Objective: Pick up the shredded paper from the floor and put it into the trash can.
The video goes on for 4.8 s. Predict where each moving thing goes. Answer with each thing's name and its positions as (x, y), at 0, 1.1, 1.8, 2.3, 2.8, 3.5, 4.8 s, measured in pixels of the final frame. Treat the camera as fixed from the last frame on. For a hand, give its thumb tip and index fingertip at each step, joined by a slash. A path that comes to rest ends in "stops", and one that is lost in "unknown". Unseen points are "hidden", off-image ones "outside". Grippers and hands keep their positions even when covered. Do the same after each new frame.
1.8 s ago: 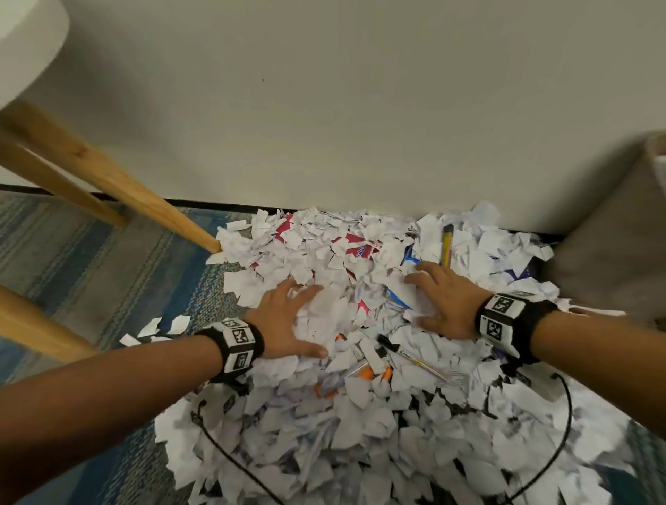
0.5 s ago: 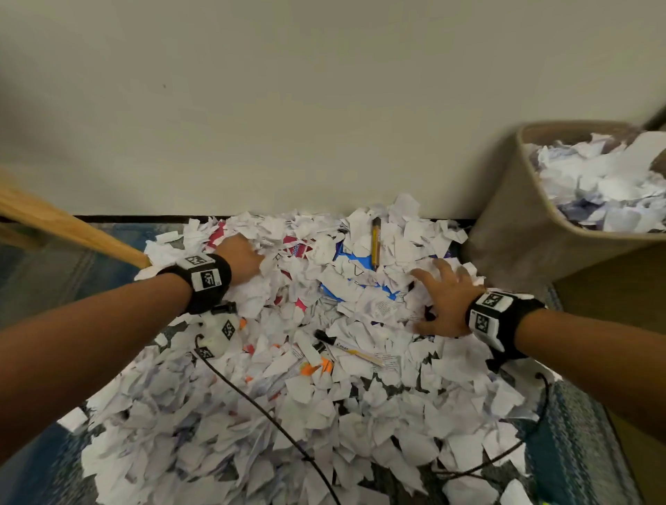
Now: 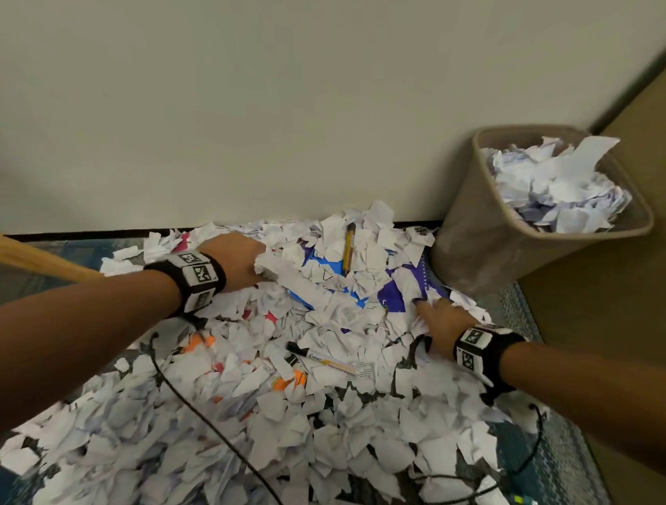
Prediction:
handful of shredded white paper: hidden (401, 332) (425, 336) (451, 376) (449, 389) (408, 382) (464, 197)
left hand: (276, 272)/(253, 265) (351, 320)/(343, 282) (337, 303)/(342, 280) (421, 392)/(451, 378) (455, 483)/(469, 403) (371, 369)/(395, 358) (444, 182)/(450, 198)
right hand: (419, 344)/(417, 302) (458, 359)/(460, 311) (466, 354)/(458, 329) (480, 403)/(465, 354) (484, 437)/(457, 325) (440, 437)/(421, 350) (561, 166)/(550, 166)

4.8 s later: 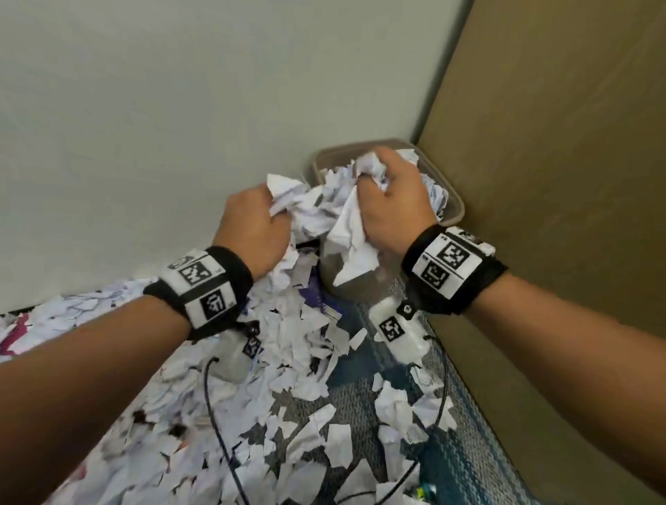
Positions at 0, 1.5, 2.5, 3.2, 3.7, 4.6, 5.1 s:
handful of shredded white paper: (325, 213) (371, 188) (400, 180) stops
left hand: (276, 207)/(281, 221) (367, 226)/(369, 196) (306, 146)/(307, 149) (257, 392)/(235, 346) (181, 328)/(168, 313) (217, 408)/(222, 386) (257, 422)/(262, 393)
right hand: (364, 177)/(356, 179) (384, 224)/(380, 217) (324, 185)/(333, 193) (286, 376)/(280, 336) (285, 365)/(274, 319) (266, 429)/(259, 383) (294, 442)/(278, 397)

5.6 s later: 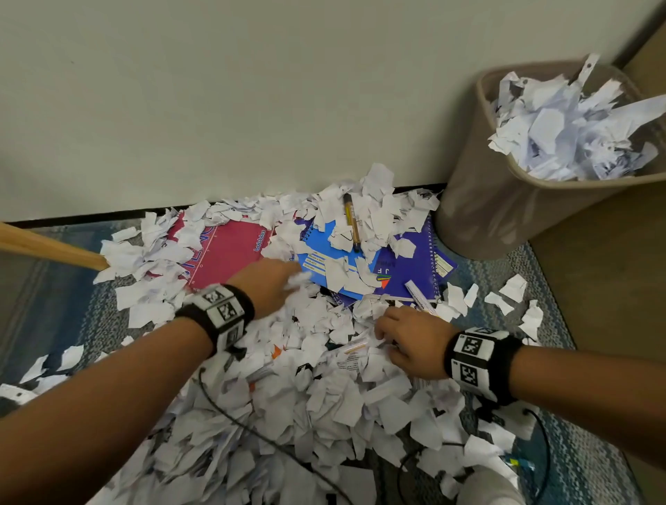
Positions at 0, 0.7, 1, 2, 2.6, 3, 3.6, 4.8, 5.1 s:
handful of shredded white paper: hidden hidden hidden (378, 357) (351, 333) (337, 348) (357, 322) (401, 326) (450, 176)
white marker with black cap: hidden hidden (332, 360) (421, 236) stops
left hand: (299, 281)/(299, 275) (319, 340)/(321, 309) (319, 348)/(325, 314) (352, 366)/(371, 346) (309, 342)/(307, 323) (310, 361)/(321, 336) (316, 296)/(327, 286) (361, 317)/(383, 311) (392, 187)/(409, 183)
right hand: (390, 350)/(380, 338) (375, 353)/(364, 341) (370, 362)/(364, 356) (436, 464)/(383, 371) (411, 351)/(382, 331) (377, 423)/(344, 352) (405, 334)/(385, 324) (448, 335)/(414, 318) (469, 192)/(461, 180)

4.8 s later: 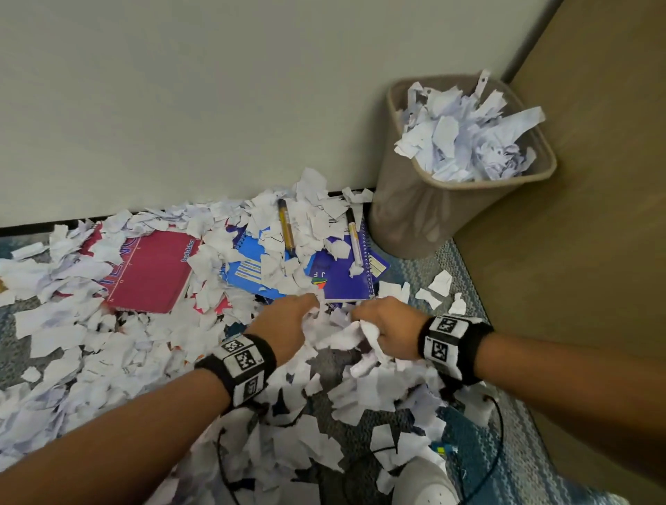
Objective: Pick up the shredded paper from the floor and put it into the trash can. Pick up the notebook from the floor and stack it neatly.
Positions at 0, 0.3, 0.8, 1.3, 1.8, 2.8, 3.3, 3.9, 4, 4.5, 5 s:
maroon STENO notebook: (152, 271) (152, 271) (152, 271) (152, 271) (152, 271) (152, 271) (152, 271) (152, 271) (152, 271) (153, 266) (183, 272)
handful of shredded white paper: (335, 326) (352, 179) (471, 97) (448, 132) (469, 131) (461, 122) (451, 128) (446, 129) stops
left hand: (295, 321)/(317, 313) (310, 189)/(325, 185) (459, 72)/(479, 49) (439, 174)/(445, 134) (464, 145)/(478, 94) (443, 127)/(424, 84) (431, 165)/(429, 154) (411, 49)/(404, 65) (338, 59)/(334, 75) (141, 262)/(133, 262) (188, 282)/(164, 245)
right hand: (379, 331)/(348, 317) (375, 191)/(365, 180) (481, 112)/(492, 89) (452, 176)/(453, 148) (470, 138)/(470, 118) (458, 132)/(514, 94) (449, 177)/(455, 167) (473, 60)/(500, 38) (422, 40)/(434, 21) (320, 254)/(328, 244) (303, 250)/(306, 244)

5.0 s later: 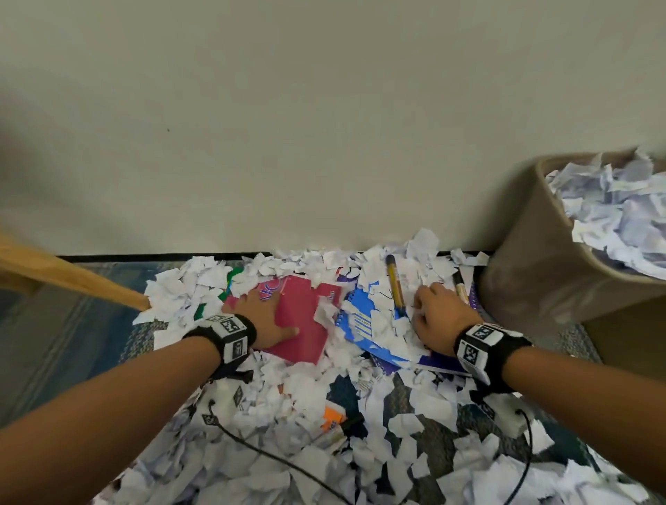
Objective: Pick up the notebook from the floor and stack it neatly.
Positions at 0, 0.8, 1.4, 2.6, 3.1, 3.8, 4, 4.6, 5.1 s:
maroon STENO notebook: (295, 318) (287, 342) (308, 340) (341, 275) (329, 269) (328, 274) (340, 278) (349, 296) (344, 271)
green spiral notebook: (231, 279) (231, 279) (256, 287) (289, 354) (267, 304) (262, 245) (283, 241) (269, 244) (283, 233)
left hand: (298, 328)/(278, 288) (239, 312)/(220, 315) (260, 291)/(253, 279) (270, 324)/(262, 272) (279, 237)/(285, 243) (297, 209)/(310, 200) (278, 203)/(289, 203) (282, 196)/(297, 198) (291, 200)/(309, 209)
right hand: (415, 313)/(418, 307) (322, 337)/(333, 309) (339, 300)/(349, 308) (383, 261)/(374, 248) (371, 254)/(356, 234) (371, 250)/(366, 235) (372, 254)/(356, 245) (360, 250)/(366, 247) (376, 233)/(366, 230)

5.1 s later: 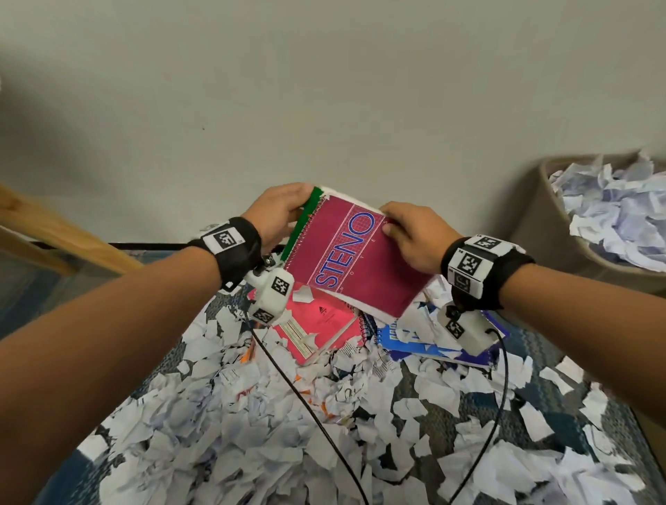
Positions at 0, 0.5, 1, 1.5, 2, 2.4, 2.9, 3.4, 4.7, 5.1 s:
maroon STENO notebook: (356, 253) (397, 269) (393, 275) (388, 277) (408, 255) (427, 283) (418, 284) (412, 289) (385, 162) (398, 169)
green spiral notebook: (303, 221) (371, 209) (365, 215) (359, 219) (381, 199) (385, 225) (372, 227) (361, 237) (369, 157) (387, 147)
bunch of pink and light blue spiral notebooks: (315, 323) (309, 309) (318, 299) (317, 296) (298, 278) (271, 285) (311, 279) (325, 300) (371, 237) (367, 244)
left hand: (310, 193)/(326, 202) (280, 294)/(268, 284) (298, 277)/(288, 261) (297, 268)/(293, 261) (288, 237)/(288, 228) (264, 268)/(268, 258) (297, 269)/(304, 249) (301, 285)/(323, 267) (346, 197)/(339, 177) (349, 200)/(308, 140)
right hand: (386, 225)/(377, 222) (419, 248)/(416, 246) (415, 251)/(410, 247) (413, 253)/(410, 248) (443, 237)/(438, 229) (448, 255)/(445, 250) (433, 255)/(430, 249) (429, 273)/(422, 256) (399, 211)/(371, 222) (385, 236)/(394, 197)

